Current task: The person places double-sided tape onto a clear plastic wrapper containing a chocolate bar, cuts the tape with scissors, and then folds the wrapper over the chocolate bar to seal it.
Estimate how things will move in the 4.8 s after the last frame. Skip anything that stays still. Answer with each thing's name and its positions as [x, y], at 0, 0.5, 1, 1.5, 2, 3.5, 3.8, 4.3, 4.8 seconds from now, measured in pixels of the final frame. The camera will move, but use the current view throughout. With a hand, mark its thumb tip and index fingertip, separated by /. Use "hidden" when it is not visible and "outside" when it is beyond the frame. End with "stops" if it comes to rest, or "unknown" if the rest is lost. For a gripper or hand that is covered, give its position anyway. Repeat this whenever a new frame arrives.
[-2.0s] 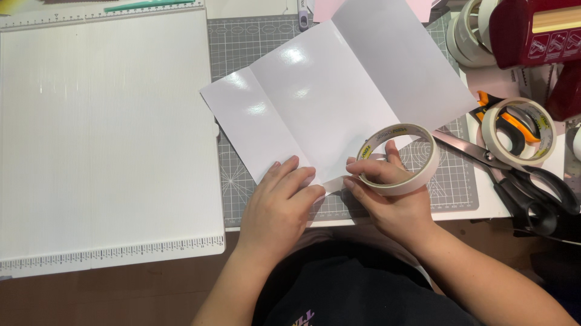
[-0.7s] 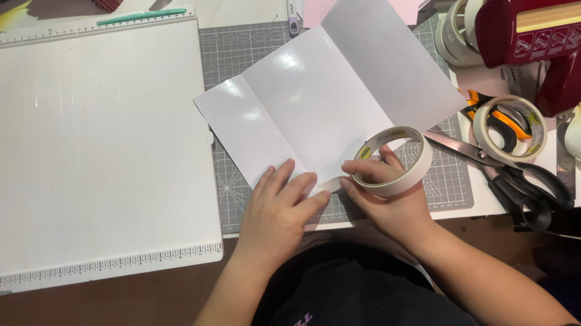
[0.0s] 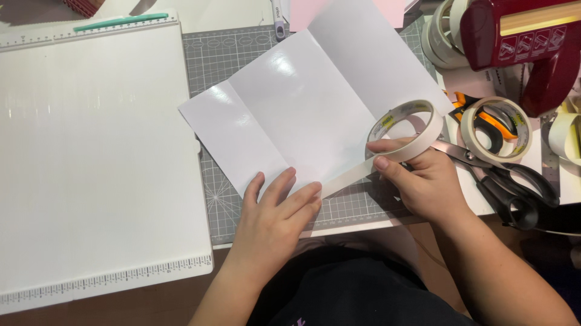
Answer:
glossy white creased wrapper sheet: [304, 116] [304, 113] [303, 113] [303, 113] [306, 117] [292, 127] stops
white double-sided tape roll: [405, 132] [412, 125] [402, 126] [393, 128] [392, 128] [405, 139] [404, 144] [395, 147] [391, 147]
left hand: [308, 207]/[315, 202] [308, 207]/[315, 204] [307, 207]/[316, 203] [307, 205]/[316, 203] [386, 209]/[364, 156] [349, 210]/[343, 178] [353, 211]/[343, 178] [360, 211]/[346, 175] [345, 222]/[315, 184]
right hand: [378, 162]/[372, 152] [381, 157]/[379, 146] [376, 156]/[372, 146] [378, 157]/[369, 146] [380, 157]/[370, 147] [374, 169]/[371, 156] [375, 169]/[369, 156] [370, 170]/[364, 155] [368, 173]/[365, 158]

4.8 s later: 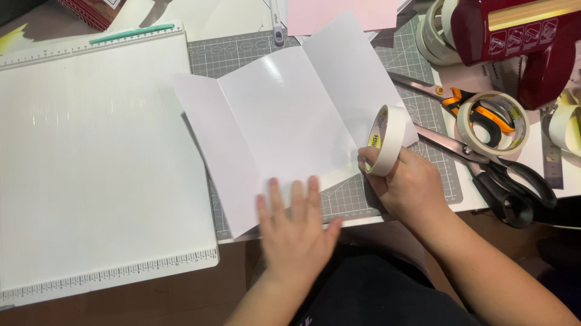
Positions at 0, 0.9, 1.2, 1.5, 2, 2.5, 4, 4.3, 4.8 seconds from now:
white double-sided tape roll: [386, 140] [330, 175] [330, 175] [329, 168] [326, 165] [325, 166] [322, 159] stops
white double-sided tape roll: [493, 124] [493, 124] [490, 121] [492, 118] [493, 115] [550, 106] [545, 138] stops
orange and black scissors: [457, 98] [457, 98] [457, 98] [457, 98] [457, 98] [457, 98] [432, 234] [415, 240] [408, 230]
left hand: [343, 214]/[313, 177] [302, 228]/[282, 219] [355, 218]/[339, 200] [348, 185]/[348, 177] [348, 185]/[347, 174] [347, 185]/[346, 176] [334, 176]/[342, 175] stops
right hand: [365, 167]/[363, 152] [488, 151]/[490, 135] [476, 154]/[491, 139] [480, 144]/[488, 141] [494, 149]/[503, 137] [523, 120]/[538, 111] [469, 266]/[407, 236] [457, 266]/[396, 254] [448, 243]/[390, 246]

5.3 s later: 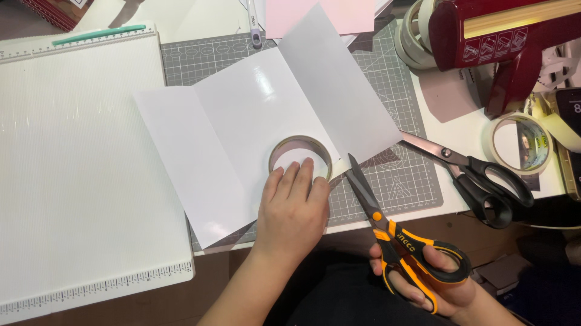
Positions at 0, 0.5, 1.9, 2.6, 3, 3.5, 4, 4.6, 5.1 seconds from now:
glossy white creased wrapper sheet: [271, 129] [270, 128] [274, 128] [273, 127] [273, 125] [271, 130] [269, 132] [284, 203] [305, 182]
white double-sided tape roll: [300, 164] [295, 163] [289, 165] [290, 164] [290, 166] [320, 167] [518, 134] [537, 151] [353, 203]
orange and black scissors: [390, 235] [387, 235] [478, 156] [448, 123] stops
left hand: [316, 187]/[317, 188] [312, 189]/[314, 189] [327, 185]/[346, 161] [323, 187]/[327, 180] [325, 191]/[329, 178] [340, 207]/[343, 204] [366, 147]/[376, 112] outside [221, 241]/[220, 207]
right hand: [428, 248]/[372, 252] [423, 250]/[370, 253] [495, 190]/[484, 146] [429, 178]/[418, 150] [352, 185]/[348, 165] [352, 188]/[342, 179] [478, 178]/[481, 173] [498, 207]/[501, 174] [360, 229]/[350, 217]

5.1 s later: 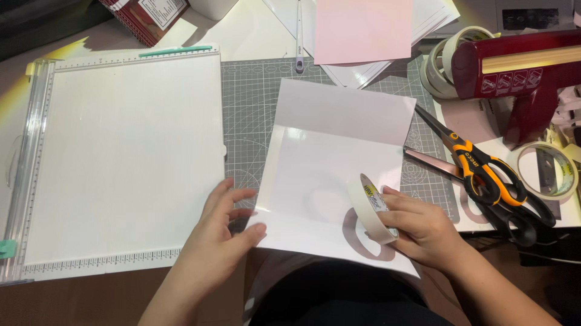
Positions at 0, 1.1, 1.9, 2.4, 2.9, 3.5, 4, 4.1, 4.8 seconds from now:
glossy white creased wrapper sheet: [334, 181] [319, 143] [299, 149] [303, 145] stops
white double-sided tape roll: [374, 208] [399, 154] [354, 175] [392, 147] [390, 145] [397, 139] stops
left hand: [257, 225]/[257, 198] [253, 163]/[259, 144] [276, 235]/[282, 199] [304, 130]/[287, 95] [318, 151]/[311, 114] [282, 110]/[289, 97] [288, 113]/[297, 104] [288, 114]/[298, 105] [352, 199]/[338, 188]
right hand: [379, 233]/[370, 221] [406, 175]/[400, 163] [365, 190]/[362, 177] [381, 170]/[380, 162] [379, 172]/[380, 161] [386, 169]/[387, 157] stops

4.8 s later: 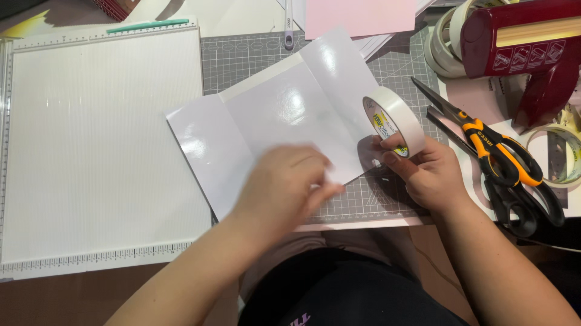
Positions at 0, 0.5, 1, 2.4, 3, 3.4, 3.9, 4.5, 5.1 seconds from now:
glossy white creased wrapper sheet: [292, 138] [292, 138] [292, 138] [302, 133] [305, 129] [306, 128] [306, 126] [307, 126] [307, 119]
white double-sided tape roll: [393, 123] [432, 159] [426, 193] [433, 169] [392, 167] [382, 174] [381, 174] [411, 151] [410, 155]
left hand: [344, 193]/[329, 181] [368, 211]/[371, 190] [380, 215]/[382, 191] [289, 216]/[299, 193] [311, 208]/[317, 185] [309, 200]/[317, 185] [319, 199]/[316, 188] stops
right hand: [387, 156]/[387, 145] [462, 173]/[427, 164] [388, 231]/[386, 208] [376, 190]/[387, 179] [342, 196]/[343, 181] [338, 198]/[335, 187] [339, 197]/[337, 184] [364, 182]/[361, 165] [358, 167]/[364, 149]

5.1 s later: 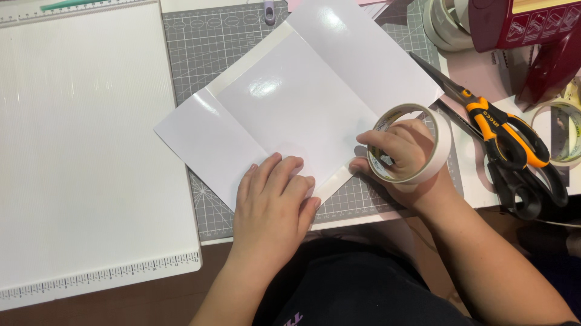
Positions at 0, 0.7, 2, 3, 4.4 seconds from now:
white double-sided tape roll: [409, 144] [399, 143] [384, 146] [415, 124] [406, 113]
left hand: [316, 200]/[308, 186] [341, 202]/[337, 170] [350, 217]/[337, 176] [361, 212]/[336, 168] [369, 193]/[361, 157]
right hand: [353, 160]/[359, 139] [351, 160]/[360, 139] [353, 181]/[342, 151] [375, 153]/[377, 138] [390, 153]/[376, 133]

